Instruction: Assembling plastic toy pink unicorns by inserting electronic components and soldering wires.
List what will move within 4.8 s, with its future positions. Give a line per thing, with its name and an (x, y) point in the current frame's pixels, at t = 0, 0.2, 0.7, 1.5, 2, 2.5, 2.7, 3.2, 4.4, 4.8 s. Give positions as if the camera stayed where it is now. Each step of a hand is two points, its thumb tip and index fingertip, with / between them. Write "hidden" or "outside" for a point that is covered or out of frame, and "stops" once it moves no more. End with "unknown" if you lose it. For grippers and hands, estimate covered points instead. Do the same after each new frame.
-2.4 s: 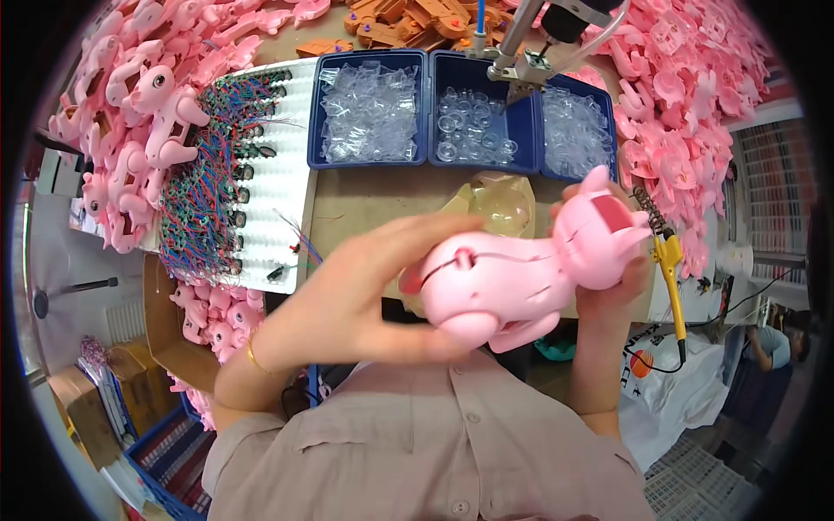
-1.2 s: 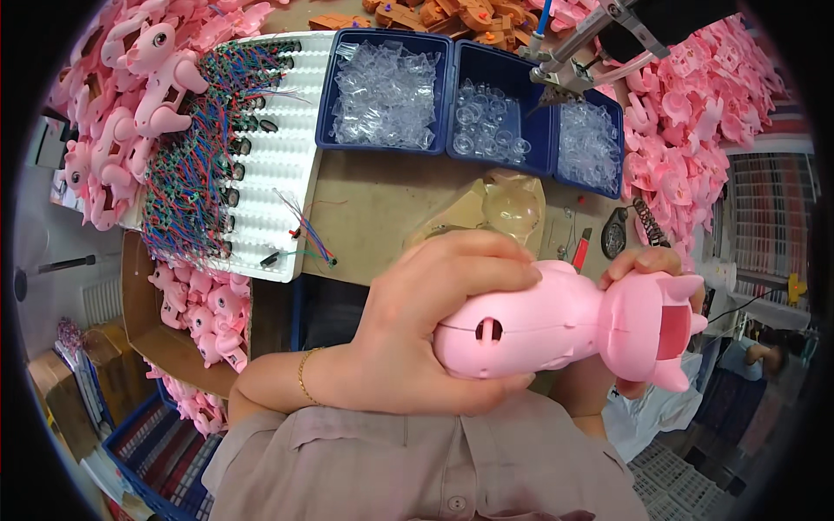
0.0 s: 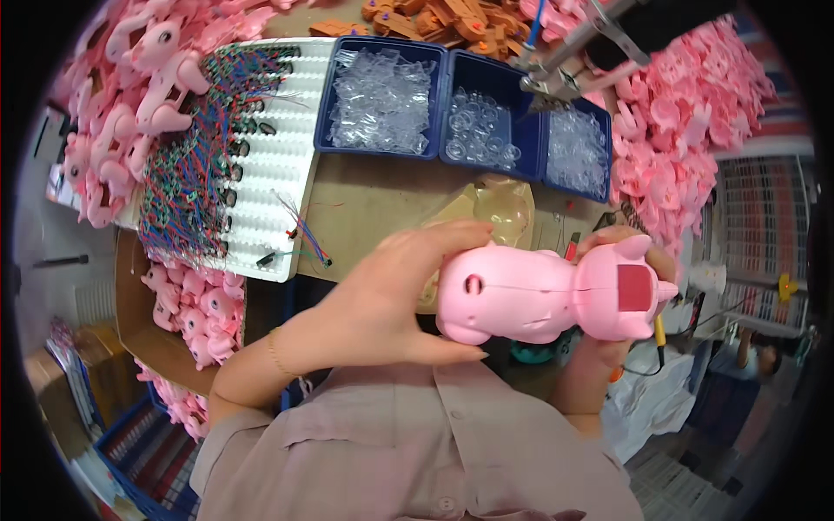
assembled pink toy unicorn: (547, 292) (566, 301) (535, 305) (470, 300) (475, 353) (480, 340) (492, 293) (484, 332) (175, 308) (181, 288)
left hand: (473, 353)/(484, 236) (484, 360)/(513, 246) (487, 346)/(504, 273) (447, 337)/(443, 268) (479, 384)/(474, 353) (483, 359)/(482, 332) (486, 250)/(481, 288) (461, 285)/(489, 312) (169, 304)/(176, 297) (192, 284)/(193, 283)
right hand: (622, 359)/(647, 222) (625, 349)/(638, 246) (562, 343)/(584, 233) (525, 294)/(477, 282) (513, 372)/(464, 343) (509, 353)/(464, 338) (535, 262)/(479, 273) (613, 358)/(526, 227) (443, 285)/(427, 280) (474, 286)/(462, 278)

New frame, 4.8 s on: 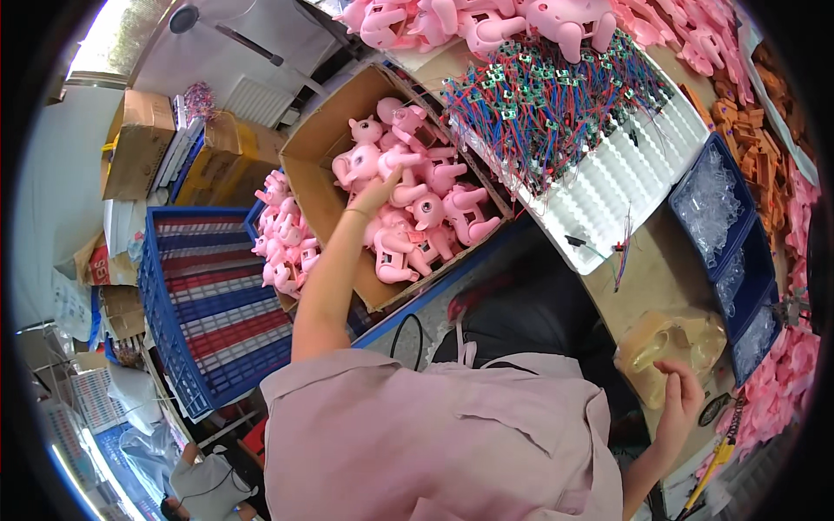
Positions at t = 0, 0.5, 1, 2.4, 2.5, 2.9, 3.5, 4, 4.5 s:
pink unicorn half shell: hidden hidden hidden (676, 349) (676, 349) (713, 337) stops
orange plastic motor gearbox: hidden hidden hidden (652, 301) (649, 314) (668, 366) (693, 367) (657, 406) (673, 356)
left hand: (402, 171)/(396, 169) (400, 158)/(385, 140) (344, 141)/(329, 129) (677, 297)/(665, 283) (671, 310)/(661, 294) (691, 362)/(675, 359) (688, 397)/(700, 358) (646, 404)/(685, 392) (633, 282)/(633, 273)
right hand: (668, 380)/(663, 368) (644, 373)/(646, 365) (797, 289)/(791, 289) (630, 386)/(671, 349) (632, 385)/(672, 350) (673, 416)/(690, 404) (699, 389)/(720, 396) (671, 428)/(697, 401) (698, 407)/(708, 389)

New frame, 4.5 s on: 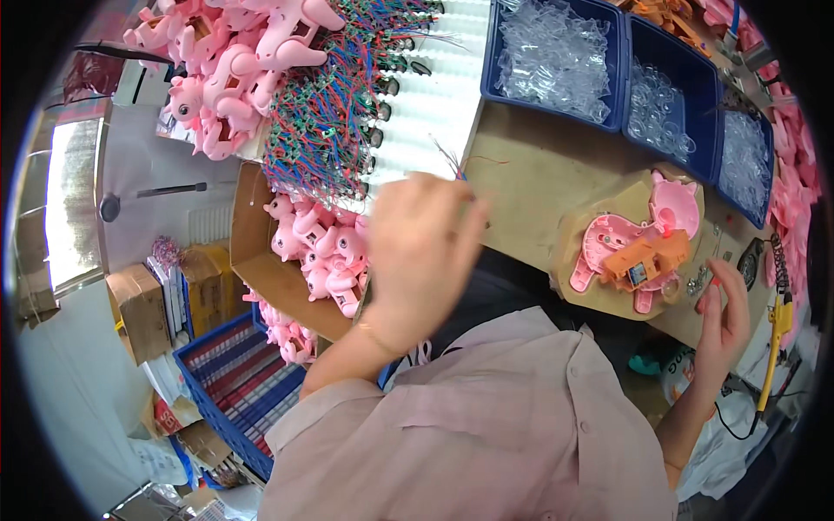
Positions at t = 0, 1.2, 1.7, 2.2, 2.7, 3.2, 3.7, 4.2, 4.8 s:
wire harness with small speaker and LEDs: (459, 178) (581, 212) (566, 230) (592, 237) (586, 225) (584, 216) (555, 202) (578, 218) (583, 239)
yellow soldering iron: (781, 317) (781, 317) (781, 317) (781, 317) (781, 317) (781, 317) (781, 317) (783, 341) (724, 224)
left hand: (480, 214)/(468, 208) (551, 246)/(550, 213) (571, 257)/(553, 239) (465, 182)/(442, 141) (576, 239)/(573, 231) (562, 225)/(568, 206) (554, 218)/(555, 205) (582, 243)/(583, 233) (577, 290)/(595, 286)
right hand: (706, 288)/(707, 260) (574, 220)/(583, 219) (589, 238)/(581, 229) (602, 226)/(604, 230) (598, 219)/(597, 216) (604, 213)/(604, 206) (731, 330)/(736, 320) (775, 358)/(794, 343) (653, 252)/(694, 232)

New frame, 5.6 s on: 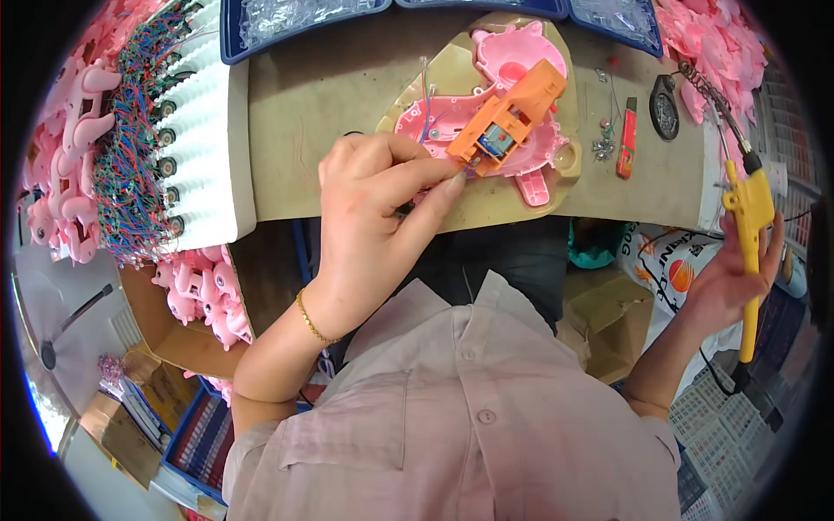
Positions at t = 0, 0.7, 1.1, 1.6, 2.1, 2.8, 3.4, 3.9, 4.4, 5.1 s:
wire harness with small speaker and LEDs: (426, 137) (421, 137) (419, 136) (424, 137) (427, 136) (421, 137) (435, 133) (443, 130) (445, 129) (415, 185)
yellow soldering iron: (751, 204) (572, 289) (563, 286) (570, 289) (569, 295) (664, 227) (665, 249) (620, 246) (588, 270) (662, 247)
left hand: (442, 190)/(444, 179) (443, 185)/(441, 174) (442, 184)/(440, 170) (445, 182)/(441, 174) (446, 182)/(442, 173) (436, 187)/(438, 178) (447, 179)/(445, 170) (451, 167)/(448, 162) (452, 173)/(450, 164) (305, 161)/(300, 154)
right hand: (754, 276)/(766, 207) (587, 338)/(586, 274) (561, 344)/(584, 295) (561, 347)/(597, 310) (582, 351)/(577, 281) (705, 265)/(684, 208) (664, 348)/(704, 257) (617, 328)/(671, 248) (592, 337)/(597, 284) (660, 338)/(709, 263)

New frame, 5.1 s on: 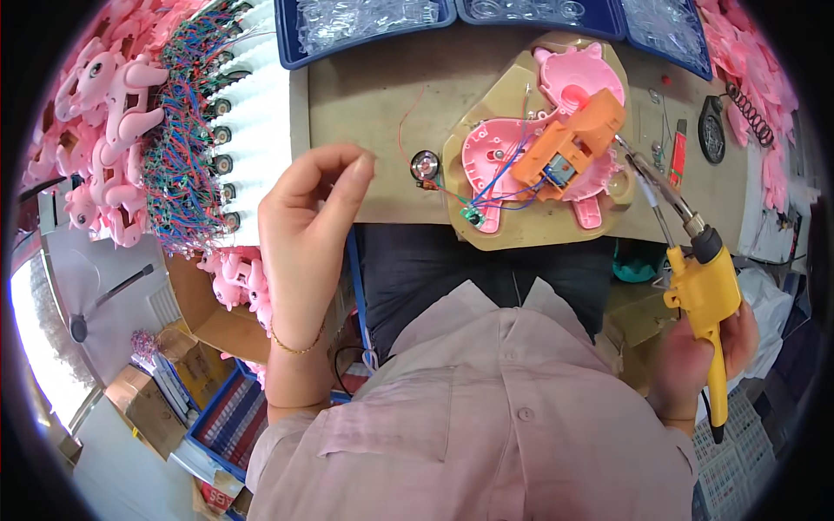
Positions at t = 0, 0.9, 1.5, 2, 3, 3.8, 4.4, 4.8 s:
wire harness with small speaker and LEDs: (480, 202) (470, 205) (474, 209) (464, 195) (477, 149) (490, 145) (488, 143) (490, 200)
yellow soldering iron: (705, 287) (729, 287) (725, 271) (728, 262) (661, 307) (643, 303) (668, 298) (717, 254)
left hand: (371, 170)/(366, 161) (400, 218)/(388, 220) (450, 254)/(465, 248) (478, 244)/(486, 225) (516, 203)/(516, 192) (523, 209)/(521, 197) (521, 208)/(519, 196) (477, 320)/(488, 278)
right hand: (691, 372)/(746, 303) (723, 356)/(760, 301) (725, 340)/(758, 283) (725, 328)/(758, 277) (647, 355)/(712, 310) (654, 351)/(671, 283) (652, 384)/(705, 311) (734, 301)/(740, 246)

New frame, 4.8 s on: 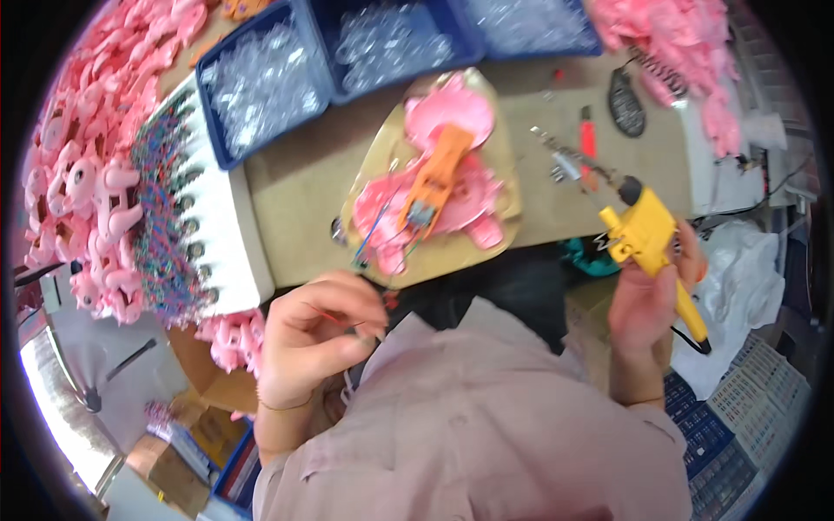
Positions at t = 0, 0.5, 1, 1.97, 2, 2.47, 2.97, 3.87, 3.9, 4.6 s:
orange plastic motor gearbox: (437, 180) (425, 193) (412, 193) stops
wire harness with small speaker and LEDs: (365, 251) (363, 218) (362, 188) (349, 222) (349, 223) (344, 211) (343, 214) (345, 210) (346, 207) (352, 239)
yellow soldering iron: (641, 229) (666, 218) (632, 216) (574, 177) (585, 176) (608, 280) (569, 278) (570, 284) (575, 281) (713, 118)
left hand: (369, 343)/(367, 311) (414, 190)/(425, 177) (410, 225)/(413, 208) (425, 262)/(422, 238) (420, 260)/(416, 239) (423, 219)/(418, 215) (421, 215)/(416, 211) (424, 211)/(419, 207) (424, 209)/(420, 206) (354, 216)/(349, 189)
right hand: (669, 271)/(671, 211) (697, 245)/(689, 200) (656, 283)/(676, 207) (540, 272)/(574, 197) (559, 267)/(605, 189) (600, 362)/(661, 271) (576, 344)/(586, 259) (563, 345)/(611, 298) (568, 345)/(617, 294) (723, 142)/(736, 122)

